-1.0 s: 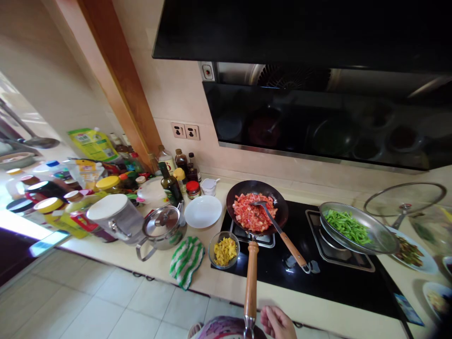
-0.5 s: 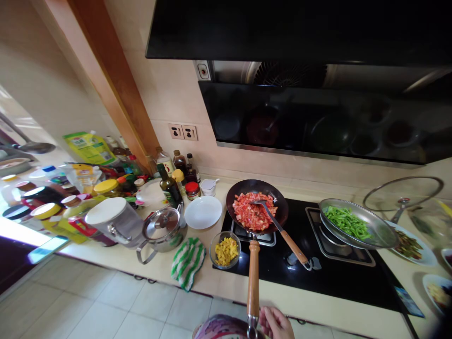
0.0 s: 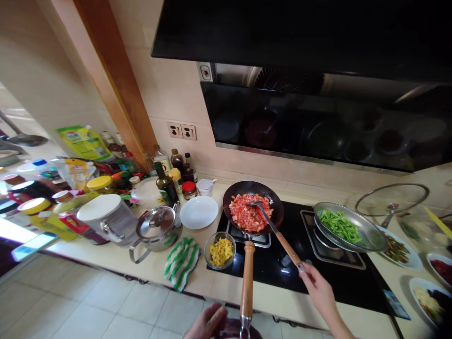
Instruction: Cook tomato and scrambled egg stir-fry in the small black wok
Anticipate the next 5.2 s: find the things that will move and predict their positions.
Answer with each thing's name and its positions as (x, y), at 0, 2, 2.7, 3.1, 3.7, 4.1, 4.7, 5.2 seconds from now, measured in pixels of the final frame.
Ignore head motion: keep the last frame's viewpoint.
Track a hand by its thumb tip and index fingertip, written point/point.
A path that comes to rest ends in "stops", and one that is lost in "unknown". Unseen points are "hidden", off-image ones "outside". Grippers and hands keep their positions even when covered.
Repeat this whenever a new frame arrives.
metal spatula with wooden handle: (278, 234) (271, 242) (272, 204) (275, 225) (284, 218) (278, 221) stops
left hand: (231, 308)/(231, 321) (250, 323)/(255, 300) (250, 333)/(254, 303) (251, 332)/(254, 303) (249, 328)/(252, 301) (248, 331)/(251, 301) (248, 327)/(252, 300) unknown
right hand: (300, 272)/(299, 264) (292, 271)/(277, 268) (278, 199)/(274, 201) (288, 231)/(286, 229) (302, 222)/(298, 221) (289, 224)/(287, 223) (297, 221)/(294, 221) (290, 223)/(288, 221)

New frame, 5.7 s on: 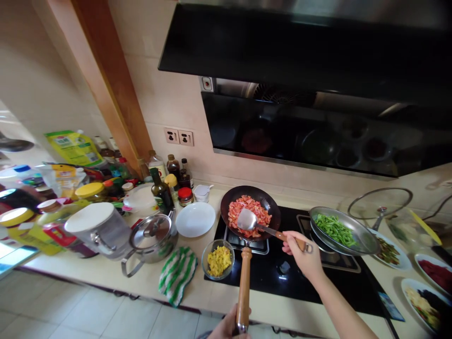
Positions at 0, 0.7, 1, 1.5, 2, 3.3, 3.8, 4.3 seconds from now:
metal spatula with wooden handle: (274, 233) (278, 238) (277, 239) (273, 238) (273, 256) (281, 244) (282, 231) (276, 246)
left hand: (248, 322)/(252, 313) (247, 328)/(251, 316) (244, 325)/(248, 316) (244, 326)/(248, 315) outside/(250, 312) outside/(249, 316) outside/(248, 313) (244, 337)/(248, 316)
right hand: (289, 233)/(285, 233) (294, 250)/(290, 246) (290, 253)/(286, 248) (285, 253)/(281, 246) (291, 282)/(279, 271) (296, 260)/(292, 254) (296, 236)/(292, 234) (288, 273)/(277, 263)

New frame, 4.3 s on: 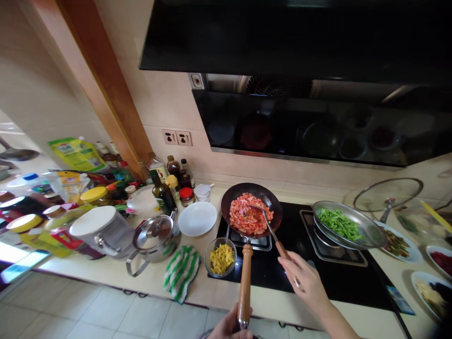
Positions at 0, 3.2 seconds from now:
left hand: (246, 331)/(251, 311) (235, 327)/(242, 326)
right hand: (290, 268)/(278, 259) (242, 332)/outside

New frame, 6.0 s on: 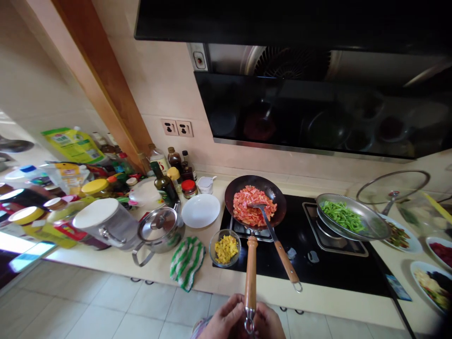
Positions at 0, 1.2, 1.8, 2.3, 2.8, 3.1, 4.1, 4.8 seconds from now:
metal spatula with wooden handle: (275, 240) hidden (285, 196) (264, 215) (269, 231) (283, 194) (275, 197) (274, 233)
left hand: (243, 303)/(248, 307) (247, 315)/(253, 312) (249, 325)/(255, 315) (252, 327)/(253, 314) (252, 324)/(252, 313) (252, 325)/(250, 315) (250, 324)/(249, 314) (251, 322)/(245, 315)

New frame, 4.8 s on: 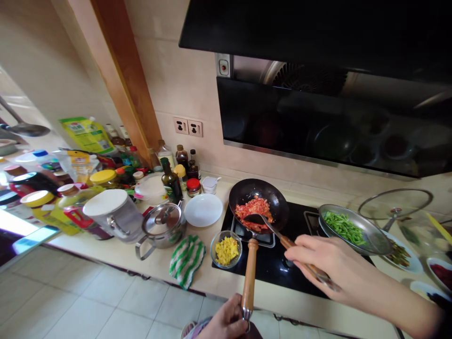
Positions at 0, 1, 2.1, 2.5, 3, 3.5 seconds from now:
metal spatula with wooden handle: (281, 237) (278, 218) (278, 216) (292, 218) (296, 212) (290, 227)
right hand: (296, 262)/(286, 264) (295, 223)/(290, 221) (294, 216)/(291, 217) (311, 218)/(309, 218) (306, 215)/(301, 213) (303, 244)/(292, 240)

